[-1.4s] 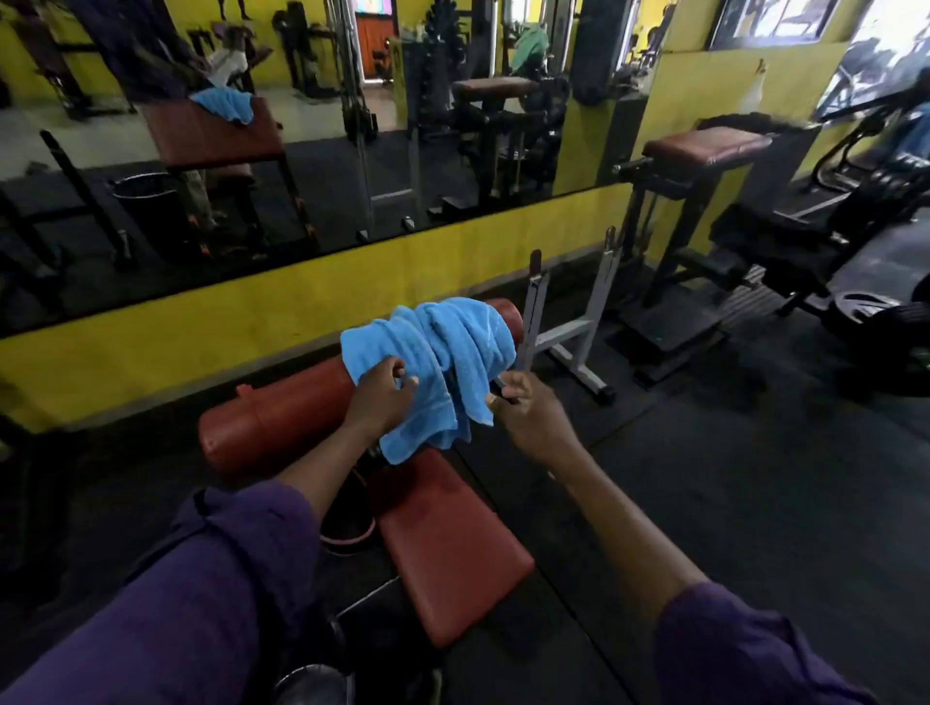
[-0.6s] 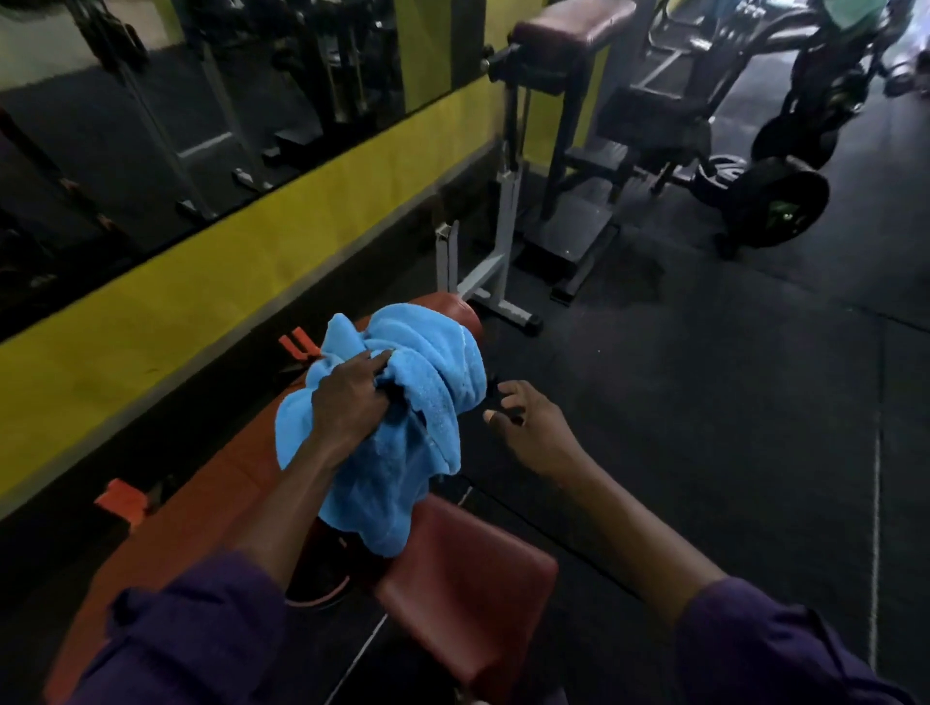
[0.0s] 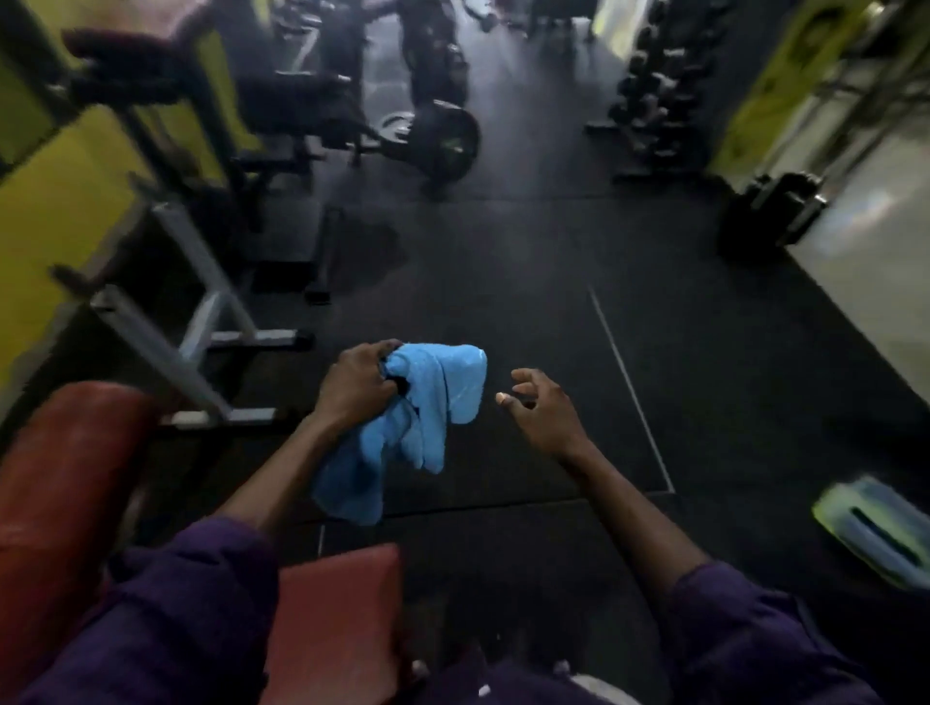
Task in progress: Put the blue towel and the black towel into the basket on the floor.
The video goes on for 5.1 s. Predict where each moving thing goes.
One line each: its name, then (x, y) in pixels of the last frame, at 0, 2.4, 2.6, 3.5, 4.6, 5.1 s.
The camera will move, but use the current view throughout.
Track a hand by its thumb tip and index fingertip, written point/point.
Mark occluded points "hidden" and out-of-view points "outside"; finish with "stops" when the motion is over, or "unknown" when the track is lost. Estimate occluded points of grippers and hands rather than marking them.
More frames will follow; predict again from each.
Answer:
light blue towel: (407, 414) hidden (728, 528) (519, 646) outside outside
black towel: hidden outside outside (687, 539) outside outside
right hand: (498, 395)/(513, 375) outside outside/(928, 593) (722, 488)/(668, 464) outside outside

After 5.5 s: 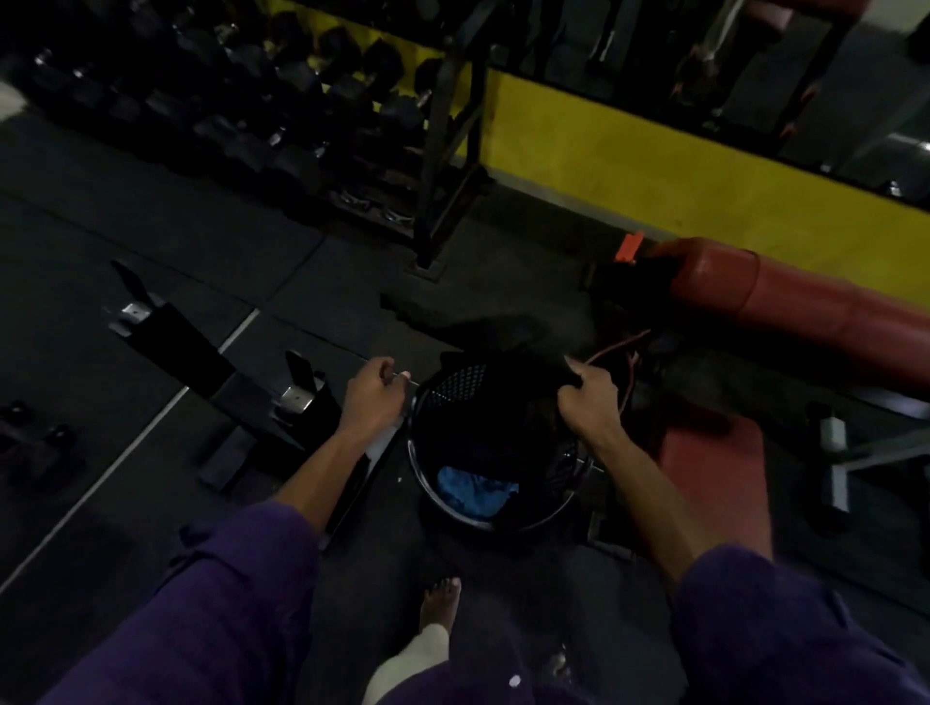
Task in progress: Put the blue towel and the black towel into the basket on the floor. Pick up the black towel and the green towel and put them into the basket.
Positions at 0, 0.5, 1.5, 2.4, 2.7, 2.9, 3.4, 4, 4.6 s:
black towel: (516, 400) (531, 467) (509, 452) hidden hidden hidden hidden hidden hidden
left hand: (403, 377)/(397, 375) (418, 402)/(413, 399) (492, 394)/(486, 395) outside outside outside outside outside outside
right hand: (573, 400)/(557, 366) (589, 464)/(580, 431) (562, 440)/(569, 441) outside outside outside outside outside outside

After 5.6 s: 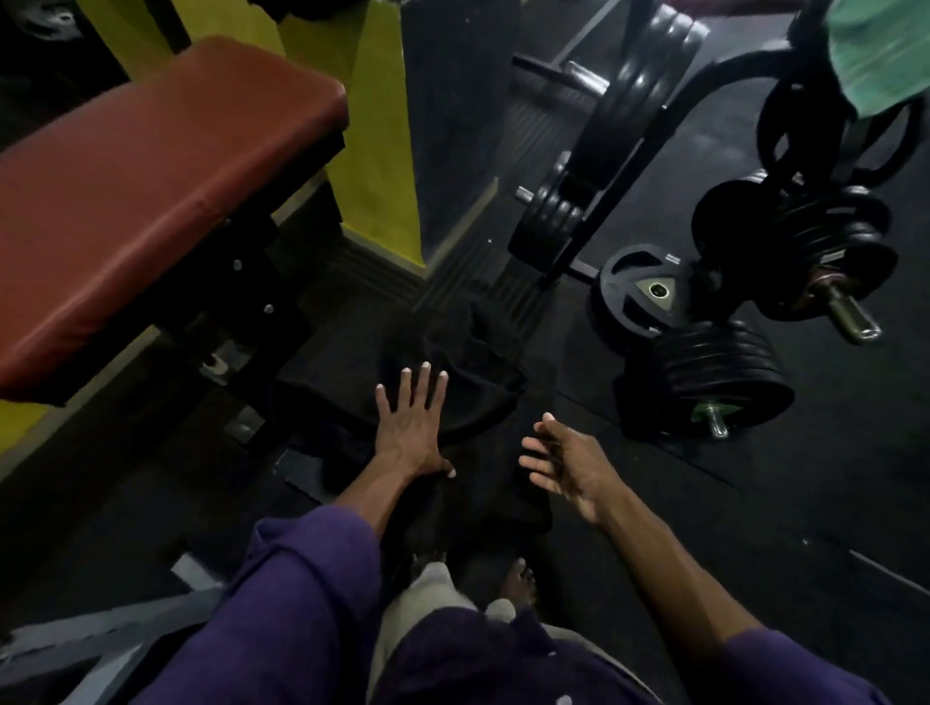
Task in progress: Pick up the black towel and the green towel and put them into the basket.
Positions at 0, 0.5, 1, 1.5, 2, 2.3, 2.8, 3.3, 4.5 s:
black towel: (421, 400) (419, 394) (460, 397) (635, 393) (690, 289) (683, 228) (693, 185) (721, 210) (776, 231)
mint green towel: (882, 48) (882, 48) (882, 48) (882, 48) (882, 48) (882, 48) (882, 48) outside outside
left hand: (456, 471)/(437, 372) (440, 434)/(446, 367) (544, 391)/(546, 336) (673, 331)/(676, 291) (716, 224)/(708, 197) (697, 183)/(690, 155) (708, 135)/(693, 98) (737, 143)/(729, 117) (804, 148)/(788, 117)
right hand: (543, 417)/(528, 429) (532, 405)/(518, 416) (672, 400)/(648, 407) (869, 331)/(834, 338) (884, 211)/(867, 216) (887, 101)/(890, 98) outside outside outside

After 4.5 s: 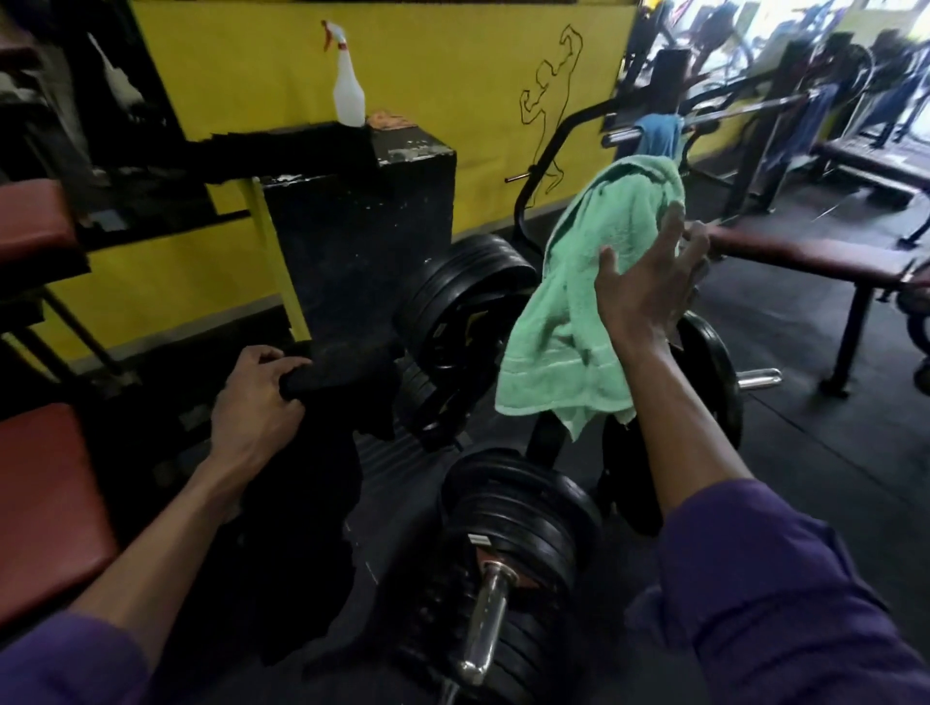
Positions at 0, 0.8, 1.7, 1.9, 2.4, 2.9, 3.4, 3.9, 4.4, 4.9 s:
black towel: (312, 480) (361, 425) outside outside hidden hidden hidden hidden hidden hidden
mint green towel: (593, 291) (580, 245) outside outside hidden hidden hidden hidden hidden hidden
left hand: (290, 400)/(303, 364) (320, 365)/(329, 329) outside unknown
right hand: (608, 248)/(674, 212) (596, 148)/(592, 118) outside outside unknown

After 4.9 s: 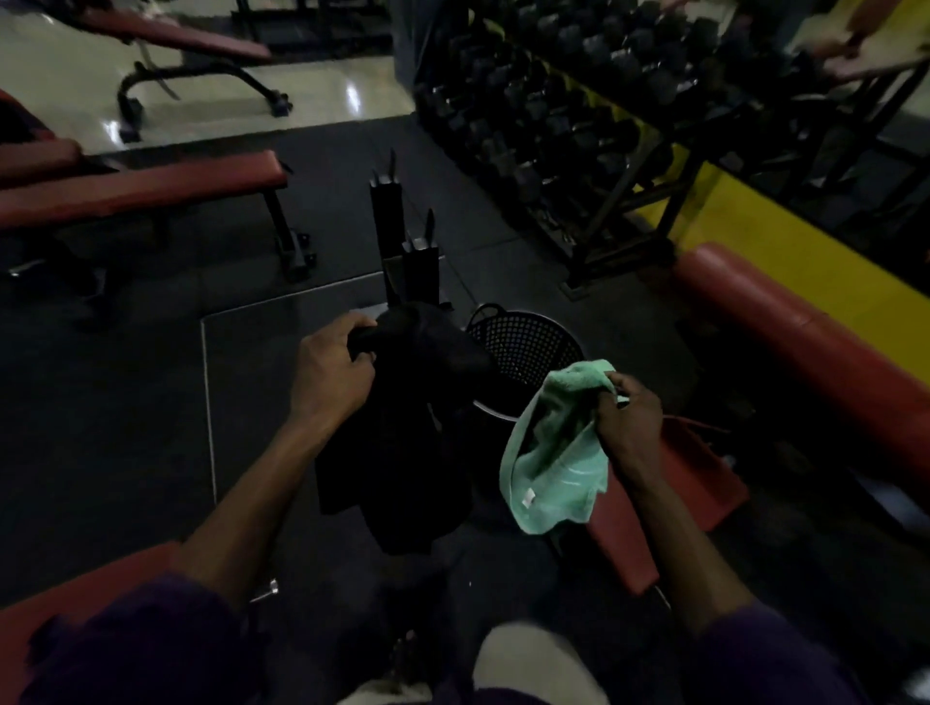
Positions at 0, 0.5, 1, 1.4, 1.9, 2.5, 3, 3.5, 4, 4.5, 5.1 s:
black towel: (407, 429) (397, 309) (423, 260) (436, 207) (461, 235) (498, 304) (486, 350) (486, 358) (503, 339) (507, 352) (503, 384)
mint green towel: (558, 448) (534, 334) (512, 347) (512, 347) (512, 347) (512, 347) (512, 347) (512, 347) hidden hidden hidden
left hand: (362, 349)/(377, 322) (387, 269)/(399, 249) (423, 242)/(440, 229) (476, 181)/(493, 166) (501, 208)/(519, 193) (534, 308)/(548, 298) (466, 357)/(450, 328) (455, 353)/(449, 349) (530, 374)/(543, 363) (496, 360)/(508, 343) (486, 393)/(490, 381)
right hand: (601, 386)/(593, 372) (562, 288)/(565, 280) (530, 322)/(547, 327) (507, 348)/(511, 342) (495, 319)/(517, 329) (542, 323)/(554, 306) (523, 365)/(534, 353) (502, 367)/(519, 354) (528, 372)/(537, 378) (500, 372)/(523, 359) (494, 411)/(509, 394)

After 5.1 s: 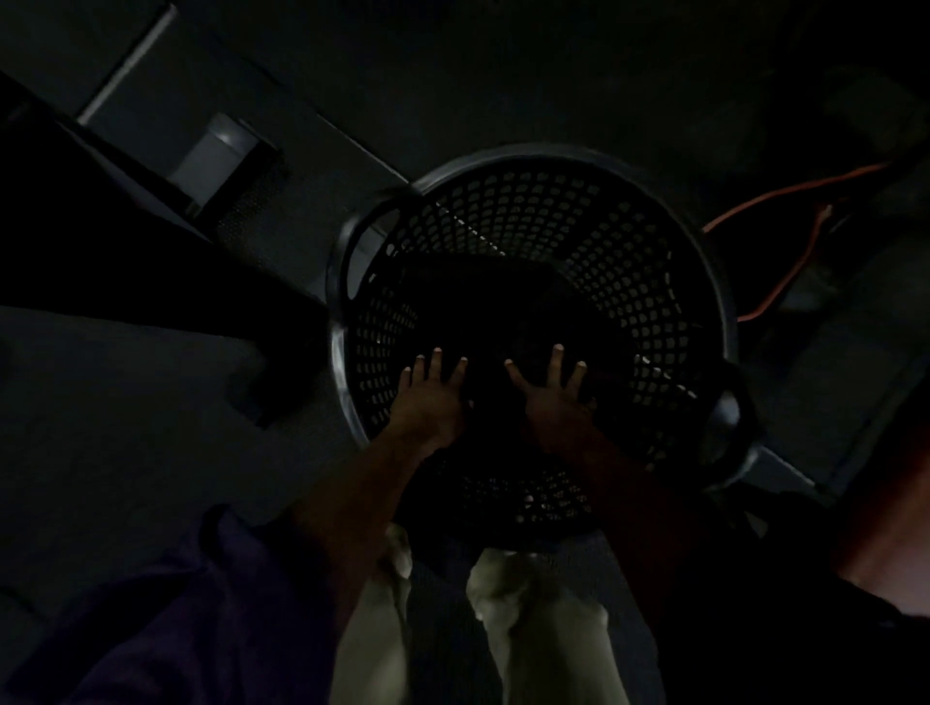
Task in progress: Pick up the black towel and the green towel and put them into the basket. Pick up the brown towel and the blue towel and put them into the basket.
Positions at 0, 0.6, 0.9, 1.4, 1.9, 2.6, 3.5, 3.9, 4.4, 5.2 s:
black towel: (491, 356) (600, 528) (600, 528) hidden hidden hidden hidden hidden hidden hidden
left hand: (469, 401)/(459, 357) outside unknown
right hand: (502, 424)/(510, 361) outside unknown

